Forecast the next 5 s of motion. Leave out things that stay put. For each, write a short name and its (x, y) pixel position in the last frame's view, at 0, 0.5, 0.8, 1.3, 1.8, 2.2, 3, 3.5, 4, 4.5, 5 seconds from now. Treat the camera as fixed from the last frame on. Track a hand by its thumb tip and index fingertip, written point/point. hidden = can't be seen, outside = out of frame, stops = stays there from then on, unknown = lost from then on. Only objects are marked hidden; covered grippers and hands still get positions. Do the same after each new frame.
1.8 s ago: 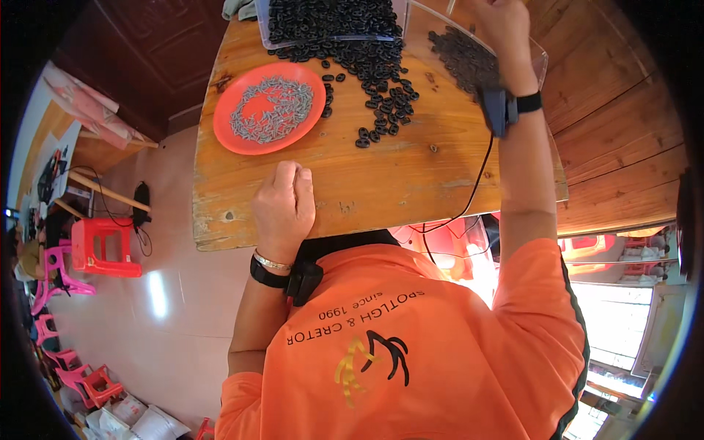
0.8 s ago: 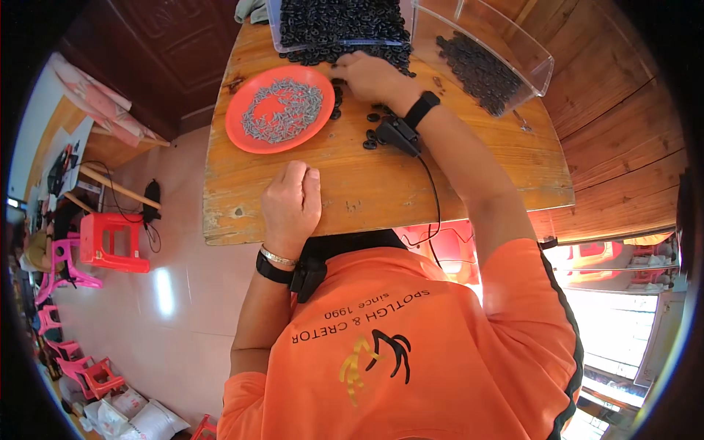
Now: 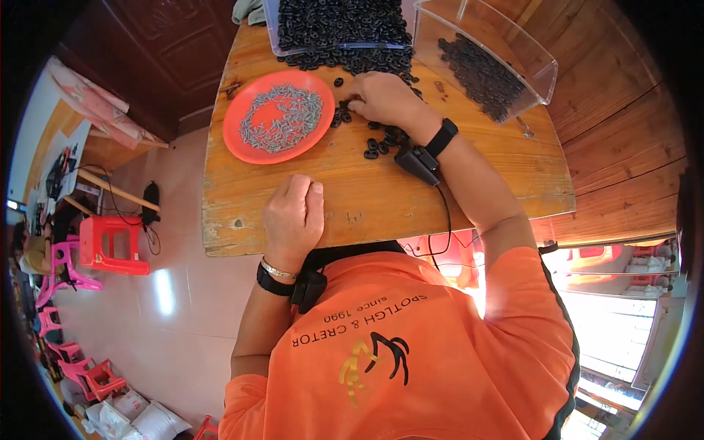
small black plastic insert: hidden hidden hidden hidden (281, 95) (256, 98) (259, 101) (272, 103) (279, 105) (283, 109) (285, 110)
black oval plastic shell: (345, 115) (349, 131) stops
small metal spring: hidden hidden hidden hidden hidden hidden hidden hidden (289, 90) (284, 103) (285, 105)
left hand: (316, 185)/(311, 191) (317, 186)/(312, 192) (314, 186)/(310, 190) (284, 122)/(289, 128) (279, 103)/(285, 112) (249, 101)/(257, 107) (254, 103)/(262, 110) (269, 107)/(275, 115) (278, 111)/(277, 117) (282, 115)/(279, 120) (284, 115)/(282, 120)
right hand: (355, 101)/(352, 97) (346, 108)/(342, 102) (350, 111)/(350, 107) (302, 91)/(300, 87) (286, 94)/(283, 96) (299, 138)/(291, 126) (288, 105)/(286, 106) (290, 101)/(289, 103) (295, 92)/(296, 93) (293, 103)/(295, 103) (294, 106)/(294, 107)

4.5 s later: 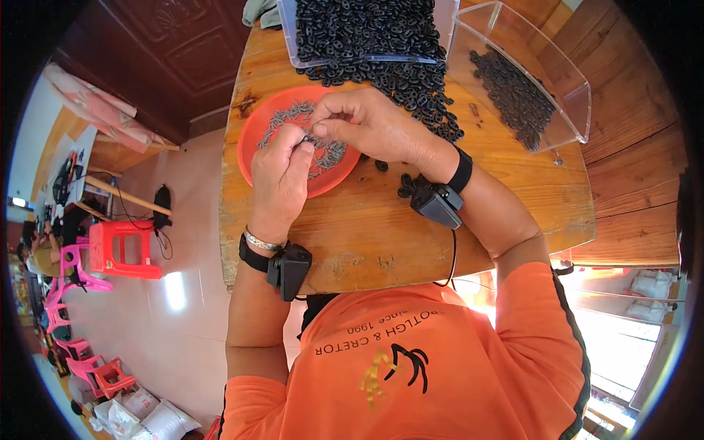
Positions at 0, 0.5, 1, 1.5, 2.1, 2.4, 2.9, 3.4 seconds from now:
small black plastic insert: (308, 139) (310, 141) (294, 134) (295, 134) (298, 134) (298, 135) (301, 136) (323, 147)
black oval plastic shell: (381, 165) (381, 165) (381, 165) (381, 165) (378, 162) (374, 151) (367, 129) (349, 145)
left hand: (307, 146)/(303, 151) (309, 146)/(307, 152) (295, 139)/(298, 148) (296, 138)/(299, 147) (296, 138)/(301, 147) (297, 138)/(298, 148) (301, 141)/(304, 148) (322, 152)/(323, 159)
right hand: (320, 133)/(321, 132) (320, 136)/(320, 136) (358, 105)/(354, 94) (407, 91)/(401, 87) (384, 165)/(387, 150) (388, 160)/(383, 152) (372, 134)/(359, 126) (353, 142)/(336, 135)

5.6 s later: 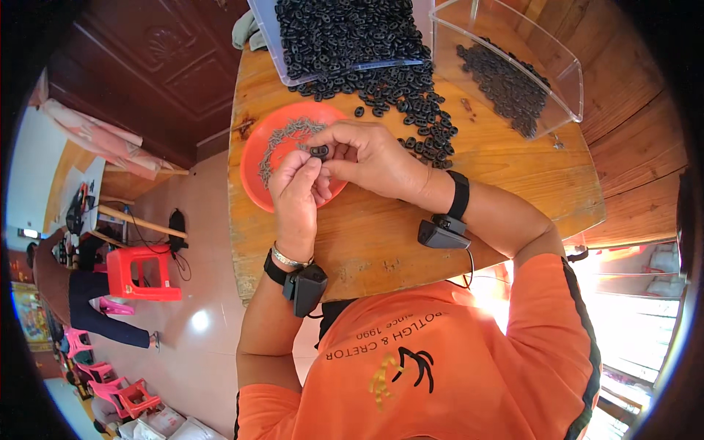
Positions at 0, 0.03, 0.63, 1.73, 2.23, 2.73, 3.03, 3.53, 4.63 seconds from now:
right hand: (325, 170)/(311, 148) (325, 169)/(311, 147) (327, 170)/(309, 147) (329, 168)/(312, 145) (328, 167)/(314, 149) (326, 169)/(318, 155) (331, 173)/(320, 160) (474, 13)/outside (395, 101)/(393, 96)

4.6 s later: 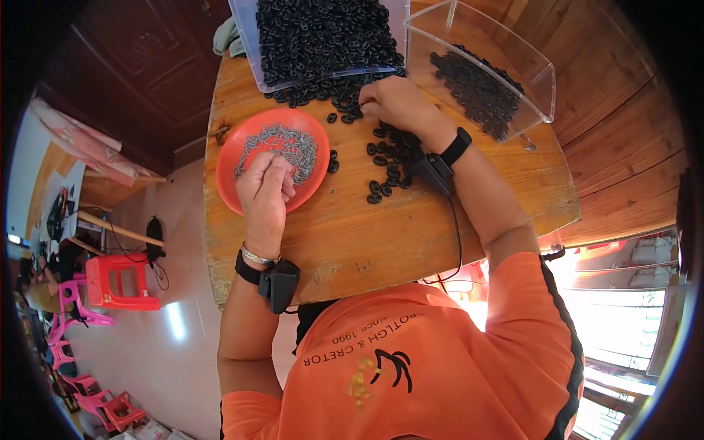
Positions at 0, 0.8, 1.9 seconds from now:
small black plastic piece: hidden (300, 155) (322, 293)
left hand: (277, 159)/(288, 171) (301, 162)/(304, 163) (296, 165)/(305, 170)
right hand: (367, 108)/(366, 103) (307, 152)/(305, 153) (312, 146)/(313, 146)

